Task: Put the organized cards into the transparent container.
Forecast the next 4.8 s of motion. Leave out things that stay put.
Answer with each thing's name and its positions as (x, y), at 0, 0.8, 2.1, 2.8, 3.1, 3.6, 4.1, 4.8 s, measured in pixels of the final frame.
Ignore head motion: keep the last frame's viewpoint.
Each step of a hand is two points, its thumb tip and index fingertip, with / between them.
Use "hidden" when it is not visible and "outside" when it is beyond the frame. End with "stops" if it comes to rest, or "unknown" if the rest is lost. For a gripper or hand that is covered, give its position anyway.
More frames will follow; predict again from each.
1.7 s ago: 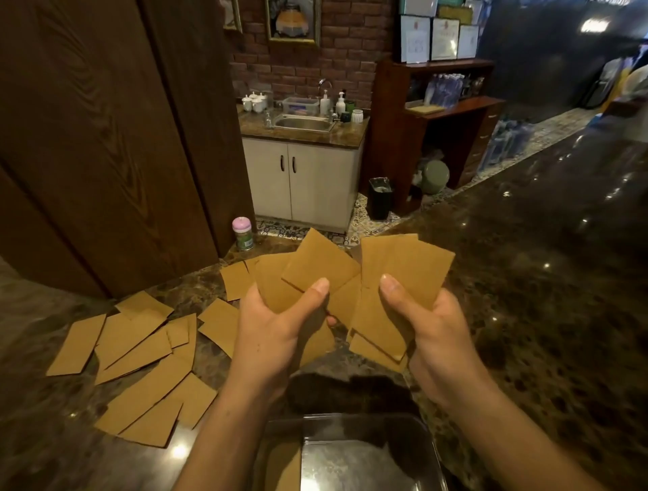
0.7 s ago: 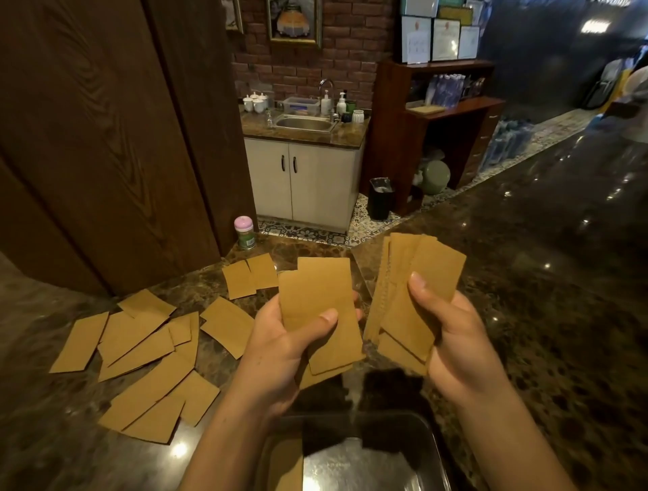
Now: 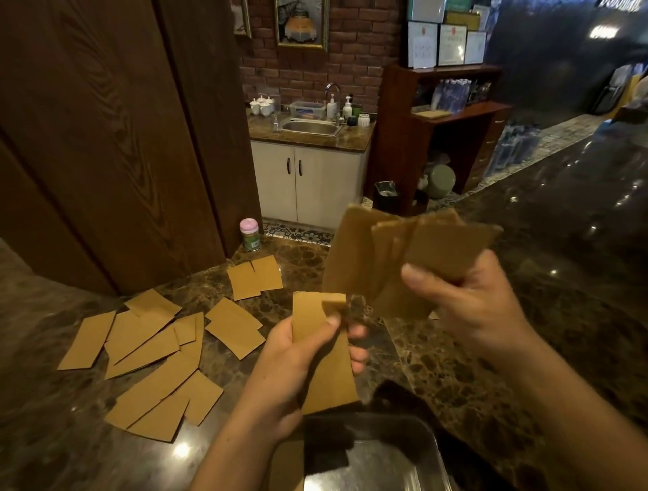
stack of brown cardboard cards: (395, 263) (372, 299) (374, 303) (382, 288) (367, 330) (361, 314) (344, 353) (331, 393)
left hand: (340, 315)/(346, 311) (356, 350)/(339, 314) (331, 311)/(342, 298) (334, 312)/(327, 288) (294, 265)/(292, 253) (330, 259)/(356, 261) (350, 284)/(358, 270) (348, 342)/(357, 325)
right hand: (397, 268)/(399, 241) (422, 304)/(392, 279) (375, 290)/(365, 271) (377, 273)/(367, 255) (358, 319)/(356, 292) (346, 296)/(345, 272) (329, 447)/(337, 354) (327, 459)/(342, 368)

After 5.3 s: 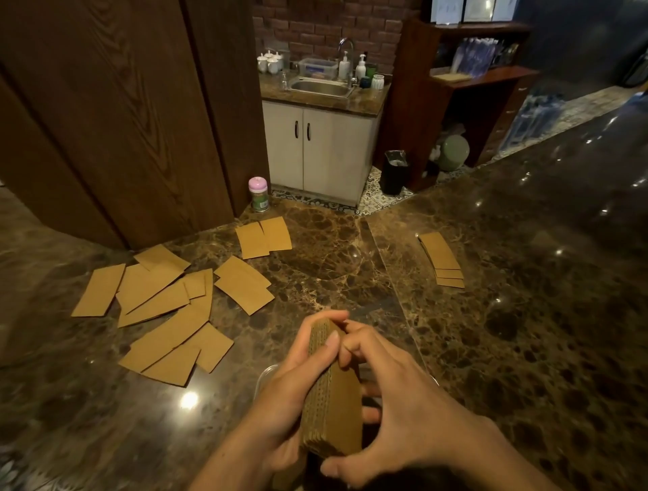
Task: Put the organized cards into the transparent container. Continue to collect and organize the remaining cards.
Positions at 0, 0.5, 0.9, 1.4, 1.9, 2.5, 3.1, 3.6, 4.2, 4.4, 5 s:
stack of brown cardboard cards: (332, 393) (361, 434) (326, 445) (330, 431) (332, 434) (335, 411) stops
stack of brown cardboard cards: (156, 298) (156, 298) (156, 298) (156, 298) (156, 298) (164, 297) (195, 284) (219, 264) (301, 247) (321, 257) (343, 286)
left hand: (346, 332)/(357, 320) (278, 406)/(277, 376) outside/(288, 468) unknown
right hand: (325, 459)/(340, 364) outside/(356, 415) outside/(316, 406) outside/(324, 420) (329, 470)/(319, 416) (237, 288)/(266, 266) (221, 296)/(247, 269) (225, 255)/(229, 245) (338, 227)/(333, 229) (363, 227)/(345, 246) (403, 300)/(392, 287)

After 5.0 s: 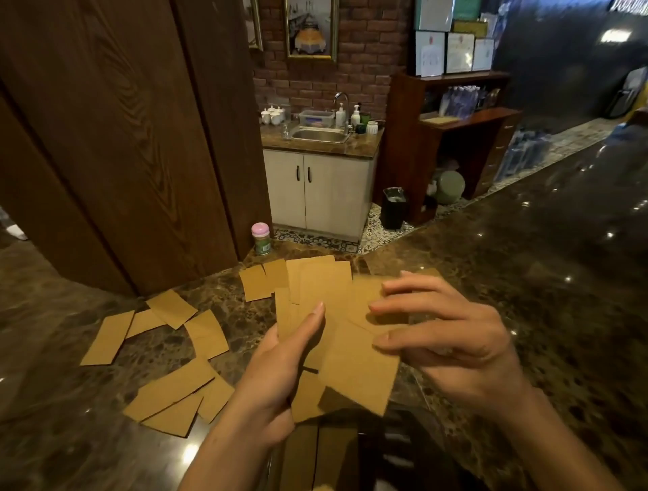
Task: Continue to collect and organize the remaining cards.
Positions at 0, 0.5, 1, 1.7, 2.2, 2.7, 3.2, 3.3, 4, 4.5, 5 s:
stack of brown cardboard cards: (332, 329) (348, 329) (338, 337) (342, 350) (344, 338) (349, 338) (353, 345) (354, 346) (361, 338) (365, 322) (380, 343)
left hand: (326, 311)/(333, 305) (371, 345)/(342, 315) (347, 340)/(327, 319) (334, 350)/(312, 324) (325, 331)/(328, 320) (340, 345)/(328, 324) (336, 350)/(321, 320) (346, 350)/(333, 324) (321, 331)/(310, 315) (330, 335)/(328, 326) (340, 354)/(325, 334)
right hand: (388, 340)/(377, 328) (380, 330)/(394, 270) (361, 331)/(352, 312) (397, 367)/(378, 347) (355, 334)/(348, 317) (366, 324)/(360, 305) (377, 327)/(368, 309) (371, 332)/(360, 312) (372, 348)/(367, 332) (384, 319)/(379, 310) (390, 347)/(393, 324)

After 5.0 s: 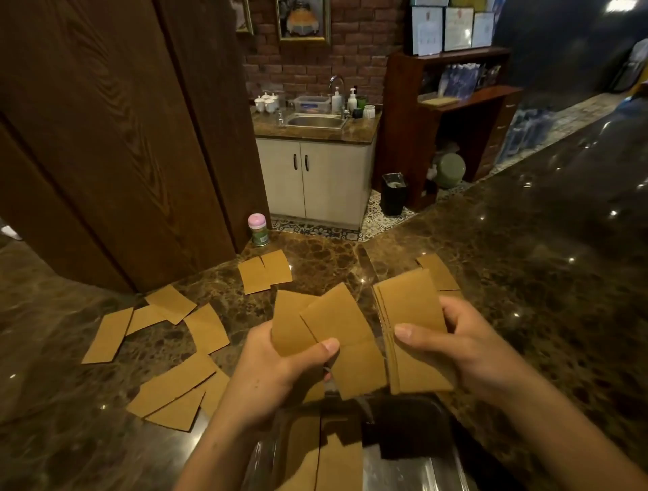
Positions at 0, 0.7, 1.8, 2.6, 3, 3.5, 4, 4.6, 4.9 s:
stack of brown cardboard cards: (377, 336) (364, 325) (394, 341) (351, 351) (356, 368) (349, 400) (397, 486) (382, 472) (377, 472)
left hand: (337, 347)/(322, 326) (340, 326)/(351, 311) (315, 303)/(313, 285) (333, 294)/(358, 273) (341, 309)/(376, 304) (340, 339)/(371, 322) outside outside outside
right hand: (389, 338)/(391, 314) (374, 319)/(368, 295) (385, 338)/(386, 309) (343, 438)/(343, 349) (355, 441)/(355, 350) (343, 481)/(348, 378) outside/(383, 444) outside/(381, 449) (383, 487)/(364, 445)

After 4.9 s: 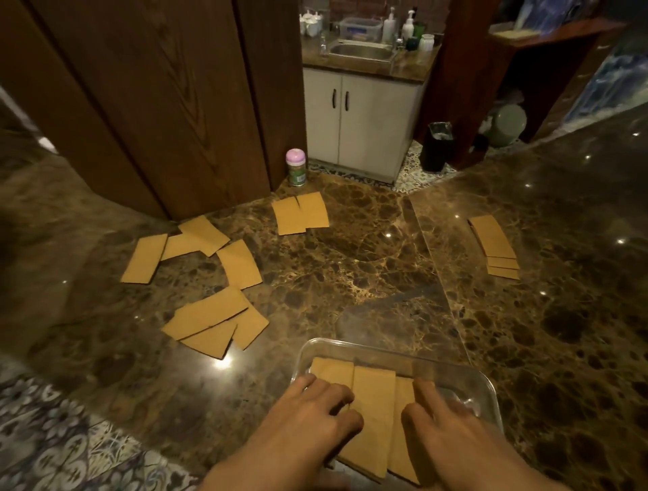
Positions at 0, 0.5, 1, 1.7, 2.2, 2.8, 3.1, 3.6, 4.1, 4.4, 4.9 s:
stack of brown cardboard cards: (407, 427) hidden hidden (417, 409) stops
stack of brown cardboard cards: (216, 321) (225, 319) (233, 311) (329, 271) (413, 241) (428, 254) (431, 250) (424, 255) (392, 272) (406, 280) (442, 271)
left hand: outside/(364, 440) (223, 356)/(240, 289) (245, 331)/(245, 288) (360, 268)/(379, 272) (387, 238)/(385, 218) (390, 233)/(397, 218) (387, 231)/(394, 217) (386, 237)/(392, 224) (388, 250)/(400, 242) (407, 281)/(403, 249) (430, 305)/(424, 261)
right hand: (413, 443)/(395, 400) (231, 264)/(269, 254) (240, 261)/(256, 250) (340, 242)/(335, 222) (436, 217)/(436, 201) (471, 233)/(447, 228) (479, 213)/(456, 218) (479, 223)/(447, 220) (467, 233)/(445, 197) (449, 327)/(413, 301) (447, 230)/(437, 226)

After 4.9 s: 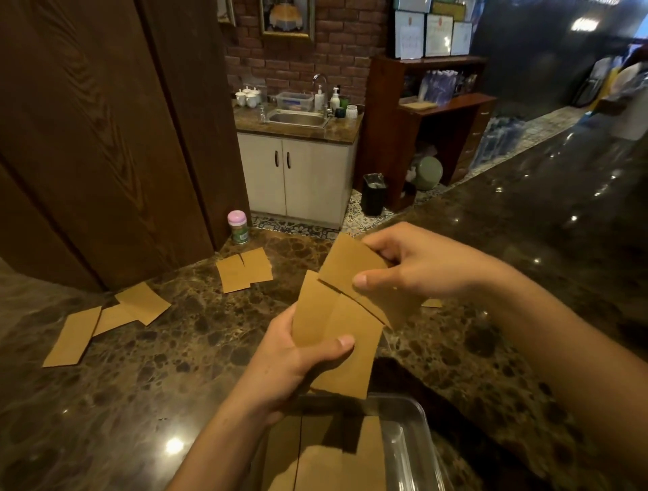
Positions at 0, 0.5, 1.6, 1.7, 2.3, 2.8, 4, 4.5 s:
stack of brown cardboard cards: (346, 314) (313, 305) (341, 282) (339, 274) (360, 291) (346, 299) (339, 310) (359, 290)
left hand: (349, 343)/(341, 305) (298, 289)/(286, 271) (336, 318)/(317, 279) (327, 302)/(310, 272) (317, 280)/(305, 258) (334, 283)/(335, 266) (316, 304)/(319, 270) (290, 283)/(276, 256)
right hand: (354, 278)/(347, 275) (355, 326)/(344, 324) (364, 253)/(351, 250) (370, 242)/(358, 232) (388, 277)/(370, 261) (346, 278)/(333, 271) (367, 324)/(340, 299) (369, 266)/(357, 246)

